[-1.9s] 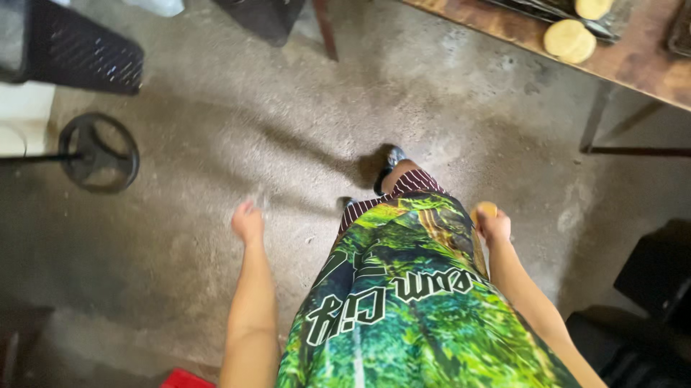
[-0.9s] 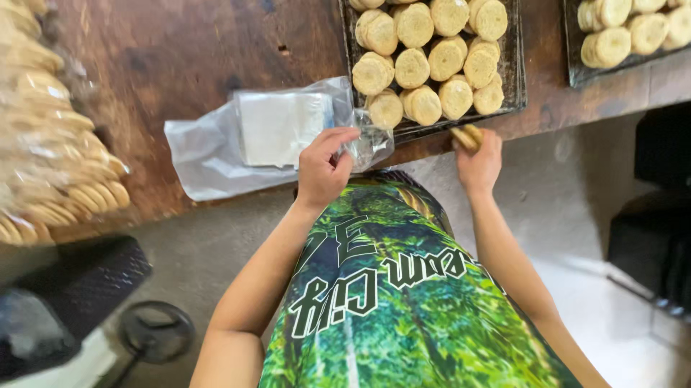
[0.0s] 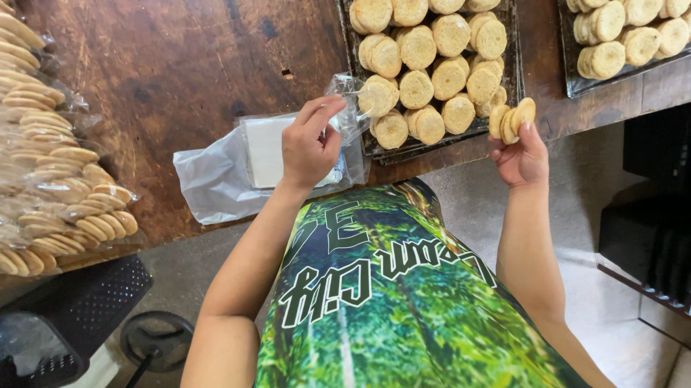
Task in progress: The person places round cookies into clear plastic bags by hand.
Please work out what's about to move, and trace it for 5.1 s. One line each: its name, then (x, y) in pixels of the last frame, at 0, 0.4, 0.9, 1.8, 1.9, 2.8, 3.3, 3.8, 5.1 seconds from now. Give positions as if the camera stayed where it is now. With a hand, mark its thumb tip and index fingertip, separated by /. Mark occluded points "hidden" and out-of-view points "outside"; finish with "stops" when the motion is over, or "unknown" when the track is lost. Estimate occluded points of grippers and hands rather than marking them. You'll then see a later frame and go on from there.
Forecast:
small clear plastic bag: (349, 100) (347, 102) (340, 107) (344, 107) (343, 108) (430, 124) (438, 119) (417, 86) (363, 80)
stack of round cookies: (513, 121) (459, 53) (452, 56) (445, 60) (447, 61) (462, 80) (449, 88) (463, 78) (361, 100)
left hand: (328, 125)/(341, 102) (328, 130)/(339, 106) (319, 131)/(326, 108) (322, 131)/(330, 107) (322, 131)/(330, 107) (422, 117)/(425, 90) (430, 115)/(439, 89) (403, 113)/(408, 69) (334, 92)/(295, 65)
right hand: (526, 120)/(516, 111) (465, 52)/(476, 38) (461, 50)/(466, 43) (435, 69)/(455, 67) (437, 65)/(461, 58) (468, 74)/(475, 67) (451, 79)/(455, 65) (467, 74)/(472, 56) (389, 63)/(416, 79)

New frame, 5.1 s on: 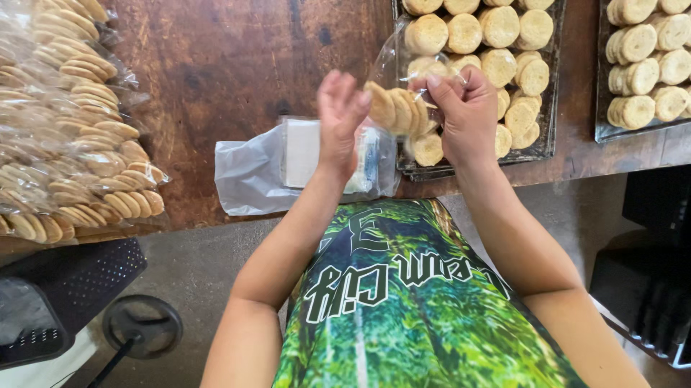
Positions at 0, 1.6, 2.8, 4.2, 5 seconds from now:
small clear plastic bag: hidden hidden (312, 146) (334, 119) (336, 112)
stack of round cookies: (500, 140) (500, 140) (500, 140) (456, 128) (463, 129)
left hand: (370, 100)/(337, 69) outside (245, 162)/(244, 181) (306, 130)/(321, 105) (307, 125)/(318, 100)
right hand: (430, 80)/(452, 98) (359, 124)/(363, 122) (347, 150)/(354, 141) (464, 122)/(474, 134) (475, 130)/(468, 131)

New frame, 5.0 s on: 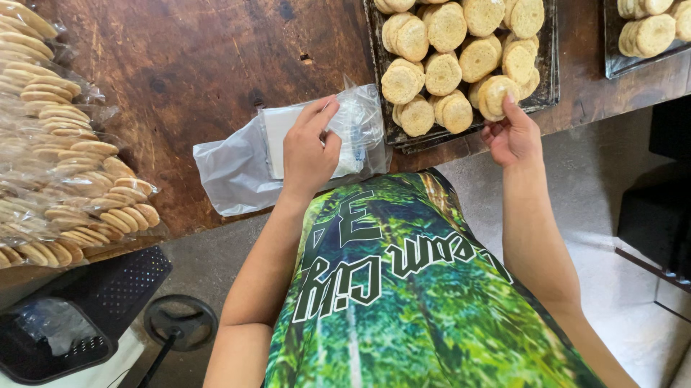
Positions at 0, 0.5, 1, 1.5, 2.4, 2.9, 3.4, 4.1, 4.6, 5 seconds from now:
small clear plastic bag: (357, 113) (356, 108) (374, 86) (343, 89) (150, 22) hidden hidden hidden hidden hidden
stack of round cookies: (497, 97) (508, 112) (394, 100) (336, 98) (145, 39) hidden hidden hidden hidden hidden
small clear plastic bag: hidden hidden hidden hidden hidden hidden hidden (301, 125) (350, 114) (380, 111)
left hand: (328, 132)/(336, 104) (324, 128)/(335, 91) (379, 134)/(385, 91) (349, 115)/(321, 60) (112, 18)/(116, 26) unknown
right hand: (511, 98)/(502, 98) (527, 116)/(510, 103) (388, 105)/(416, 85) (364, 140)/(356, 107) (337, 86)/(351, 69) (346, 94)/(357, 78) (324, 135)/(329, 126) (345, 133)/(353, 124) (375, 119)/(393, 130) (454, 106)/(472, 84)

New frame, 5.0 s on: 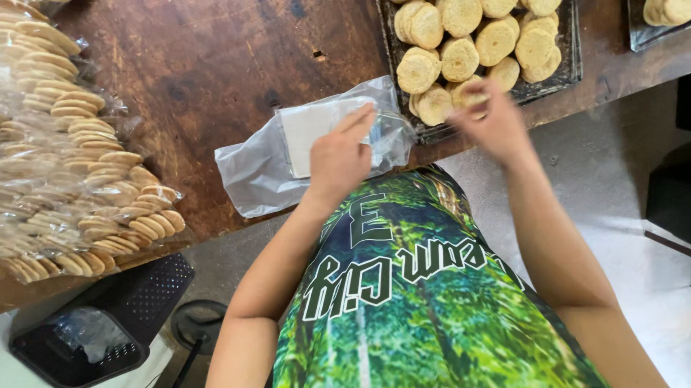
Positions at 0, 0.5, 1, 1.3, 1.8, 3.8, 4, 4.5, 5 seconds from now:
small clear plastic bag: (387, 127) (367, 116) (375, 110) (377, 108) (379, 114) hidden hidden hidden hidden
stack of round cookies: (536, 50) (535, 37) (527, 67) (539, 69) (396, 119) hidden hidden hidden hidden
small clear plastic bag: hidden hidden hidden hidden hidden hidden hidden (330, 124) (347, 104)
left hand: (363, 149)/(378, 124) (340, 136)/(352, 103) (344, 128)/(355, 97) (347, 125)/(358, 90) (389, 139)/(388, 97) unknown
right hand: (462, 115)/(480, 91) (517, 53)/(559, 3) (513, 72)/(543, 61) (516, 74)/(546, 69) (389, 120)/(414, 97) (354, 125)/(362, 118) (349, 134)/(357, 124) (356, 124)/(370, 117) (371, 113)/(371, 112)

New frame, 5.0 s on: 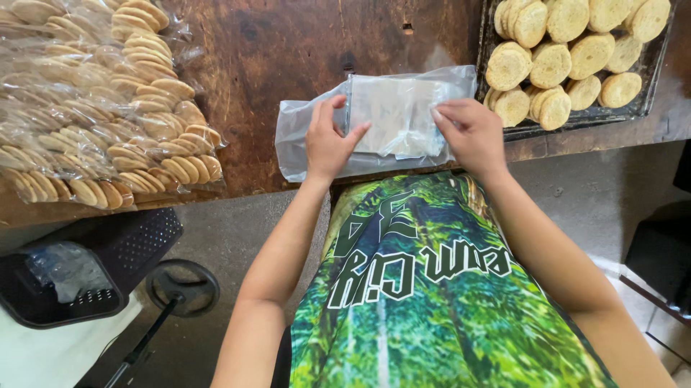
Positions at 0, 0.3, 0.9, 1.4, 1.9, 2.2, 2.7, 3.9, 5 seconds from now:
small clear plastic bag: (416, 102) (474, 106) (428, 111) (490, 117) (447, 107) (442, 103) (441, 102) (447, 90) hidden
stack of round cookies: (620, 89) (620, 89) (620, 89) (620, 89) (589, 98) (585, 107) (568, 96) (453, 91) hidden
left hand: (368, 129)/(343, 101) (396, 129)/(400, 116) (413, 117)/(408, 127) (476, 138)/(482, 140) (415, 125)/(439, 88) (407, 124)/(429, 87) (408, 119)/(429, 82) (433, 123)/(450, 74) unknown
right hand: (439, 117)/(438, 116) (484, 119)/(487, 123) (486, 123)/(497, 108) (493, 116)/(516, 119) (575, 104)/(609, 78) (576, 108)/(582, 106) (557, 97)/(586, 88) (448, 109)/(489, 58) (431, 107)/(436, 95)

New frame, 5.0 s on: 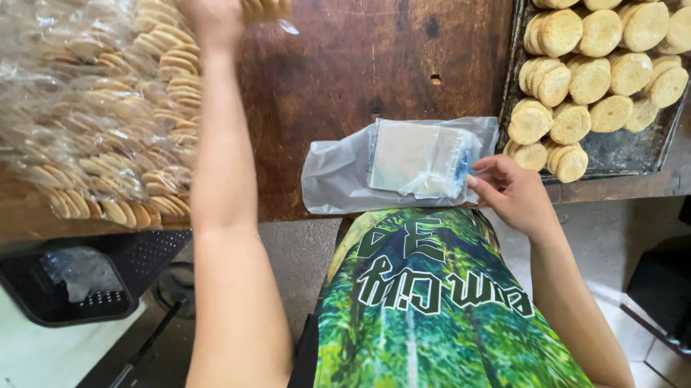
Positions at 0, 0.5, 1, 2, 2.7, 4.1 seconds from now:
stack of flat clear bags: (419, 160) (419, 160) (419, 160) (426, 175) (415, 180) (402, 178)
right hand: (472, 182)/(476, 170) (458, 173)/(465, 161) (438, 189)/(450, 169) (427, 184)/(440, 155) (438, 176)/(444, 150) (448, 186)/(446, 170)

